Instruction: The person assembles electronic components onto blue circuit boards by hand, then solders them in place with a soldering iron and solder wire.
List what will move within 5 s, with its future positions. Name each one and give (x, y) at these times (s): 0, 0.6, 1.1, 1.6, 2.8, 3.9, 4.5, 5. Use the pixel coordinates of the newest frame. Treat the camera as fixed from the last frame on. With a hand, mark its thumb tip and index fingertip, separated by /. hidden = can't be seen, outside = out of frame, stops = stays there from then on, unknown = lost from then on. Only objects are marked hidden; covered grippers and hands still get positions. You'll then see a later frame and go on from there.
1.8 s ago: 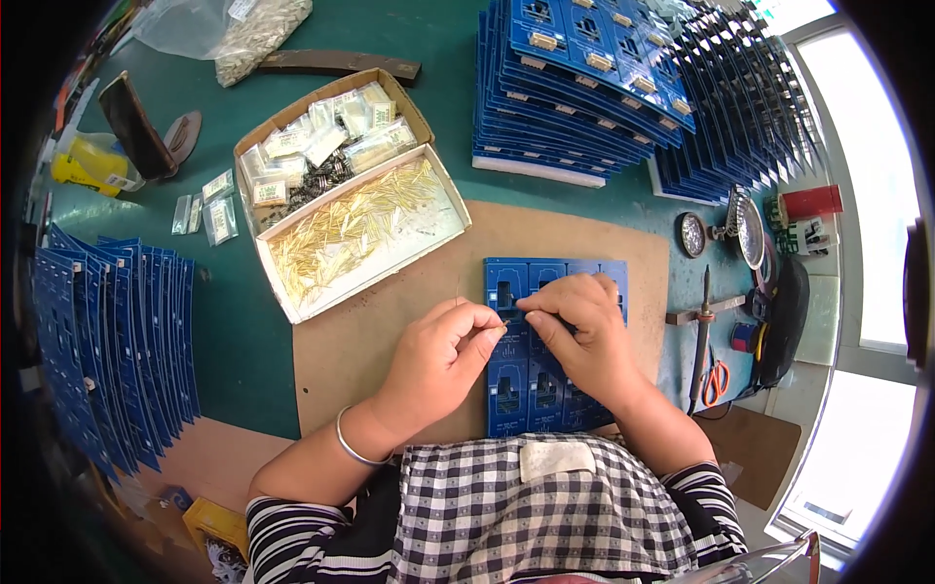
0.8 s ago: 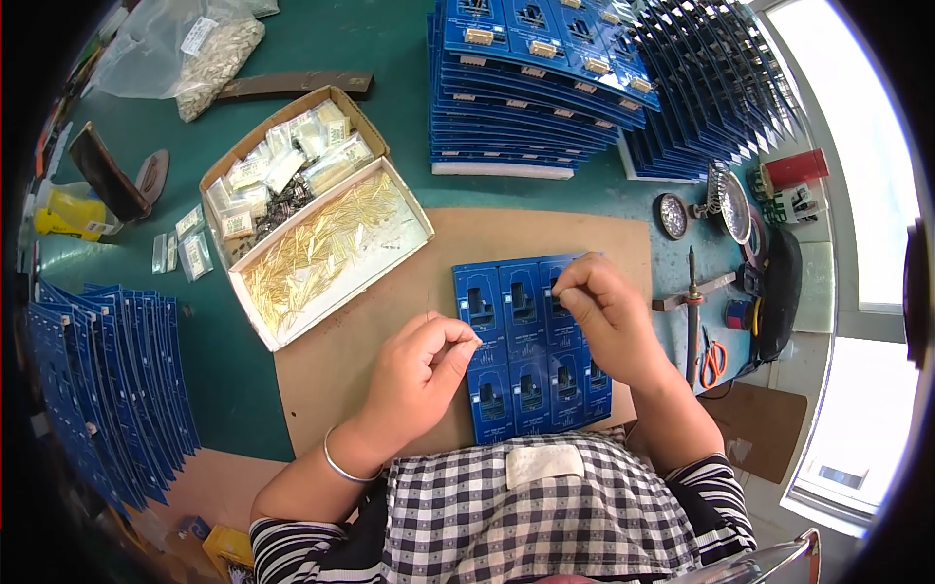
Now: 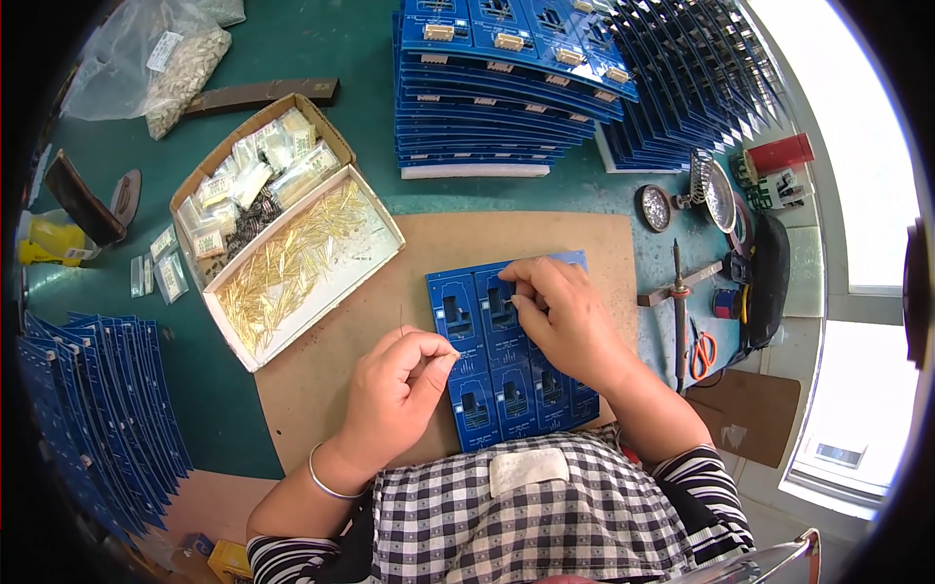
bunch of thin gold-leaded components: (453, 356) (454, 357) (456, 357) (457, 359) (460, 362) (473, 359) (468, 370) (504, 349)
left hand: (449, 359)/(447, 357) (450, 360)/(447, 357) (453, 363)/(447, 358) (454, 364)/(448, 360) (456, 366)/(450, 363) (467, 365)/(466, 364) (468, 378)/(466, 376) (498, 356)/(494, 352)
right hand: (522, 297)/(510, 277) (518, 293)/(504, 262) (520, 293)/(505, 265) (513, 304)/(510, 295) (523, 310)/(517, 299) (508, 347)/(512, 281) (512, 335)/(504, 277) (522, 339)/(520, 277)

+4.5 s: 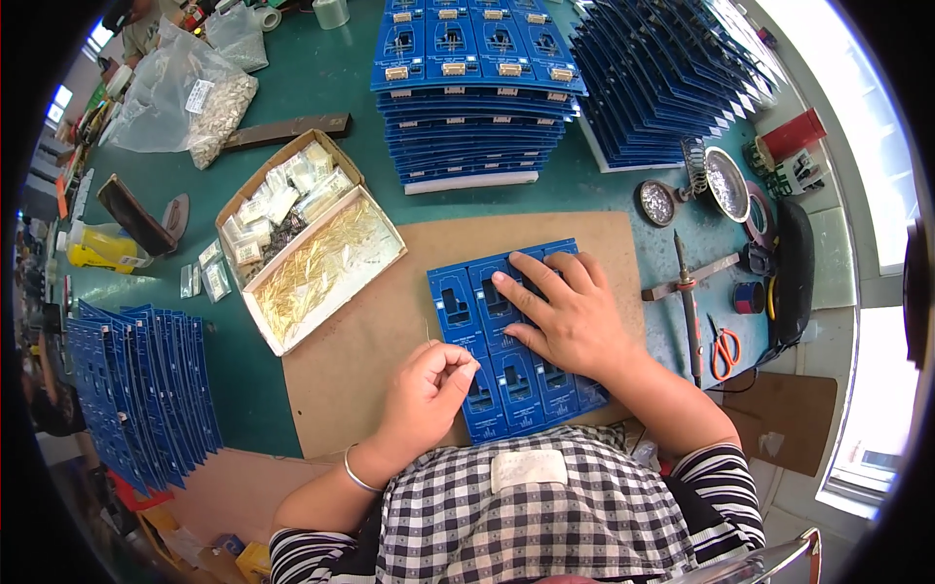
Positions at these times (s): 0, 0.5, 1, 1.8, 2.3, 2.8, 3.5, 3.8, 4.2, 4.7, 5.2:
bunch of thin gold-leaded components: (473, 364) (500, 341) (492, 342) (483, 346) (483, 345) (480, 341) (479, 337) (475, 328) (482, 333) (476, 339) (469, 342)
thin gold-leaded component: hidden hidden (498, 341) (551, 288) (548, 282) (545, 279) hidden hidden hidden hidden hidden
left hand: (473, 371)/(472, 369) (494, 347)/(491, 344) (493, 347)/(488, 344) (482, 352)/(479, 350) (480, 351)/(477, 347) (477, 348)/(474, 343) (476, 343)/(475, 342) (470, 333)/(471, 331) (475, 339)/(482, 331) (470, 349)/(474, 343) (460, 348)/(468, 334)
right hand: (516, 332)/(503, 276) (523, 335)/(517, 276) (509, 342)/(501, 331) (565, 288)/(570, 285) (562, 282)/(565, 277) (556, 282)/(557, 273) (539, 336)/(551, 280) (537, 332)/(550, 275) (509, 332)/(496, 311) (581, 277)/(583, 273) (580, 266)/(580, 264)

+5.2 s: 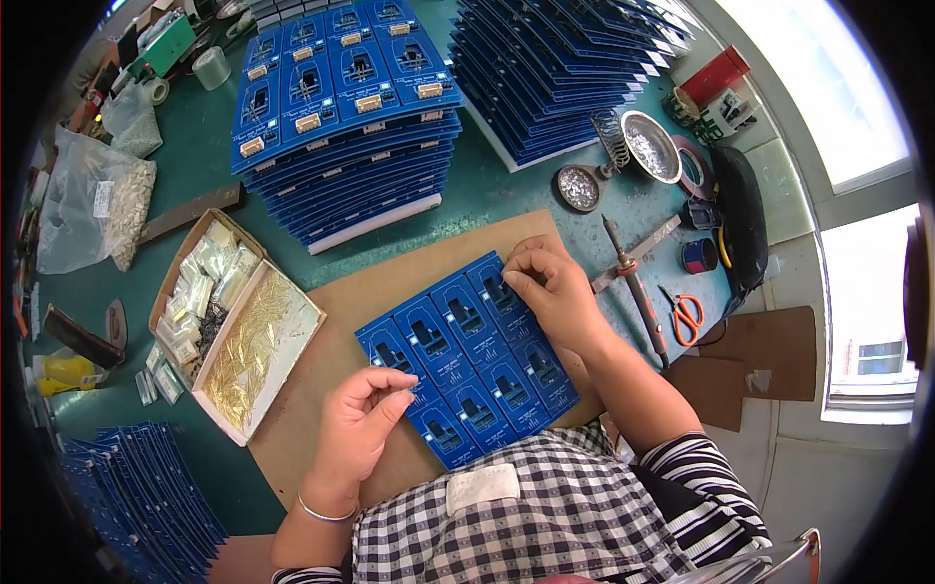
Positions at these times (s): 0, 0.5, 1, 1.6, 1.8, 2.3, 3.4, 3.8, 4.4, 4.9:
bunch of thin gold-leaded components: (411, 388) (409, 383) (414, 376) (419, 387) (413, 383) (391, 401) hidden hidden hidden hidden
left hand: (404, 397)/(408, 381) (404, 391)/(407, 370) (415, 389)/(412, 358) (416, 392)/(417, 384) (407, 389)/(404, 383) (387, 401)/(382, 398) (239, 378)/(230, 354) (234, 355)/(231, 346) (222, 365)/(218, 352) (218, 363)/(217, 351)
right hand: (507, 277)/(508, 274) (508, 286)/(506, 277) (478, 350)/(469, 331) (517, 281)/(518, 277) (508, 282)/(510, 278) (505, 292)/(503, 283) (547, 311)/(547, 308) (581, 284)/(579, 283) (516, 309)/(518, 301) (517, 309)/(520, 300)

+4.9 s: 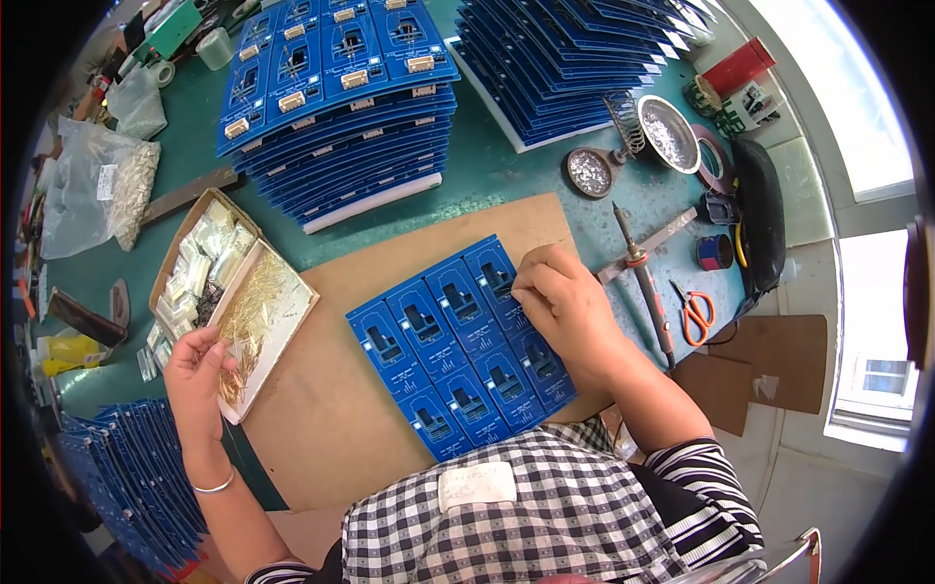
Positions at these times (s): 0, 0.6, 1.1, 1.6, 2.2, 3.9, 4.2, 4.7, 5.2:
small bunch of gold-leaded components: (224, 346) (225, 337) (434, 382) (458, 389) (447, 397) (431, 395) (446, 373) (435, 374) (436, 376)
thin gold-leaded component: hidden hidden hidden hidden hidden hidden (457, 365) (475, 315) (478, 308)
left hand: (216, 343)/(215, 330) (221, 340)/(221, 325) (425, 395)/(428, 374) (444, 395)/(449, 377) (437, 407)/(439, 392) (427, 404)/(423, 389) (447, 382)/(443, 367) (432, 381)/(432, 373) (429, 383)/(430, 378)
right hand: (519, 296)/(522, 288) (532, 329)/(530, 283) (501, 365)/(497, 331) (472, 412)/(461, 406) (523, 308)/(526, 300) (489, 312)/(491, 304) (462, 360)/(466, 353) (486, 317)/(487, 311) (490, 307)/(489, 299)

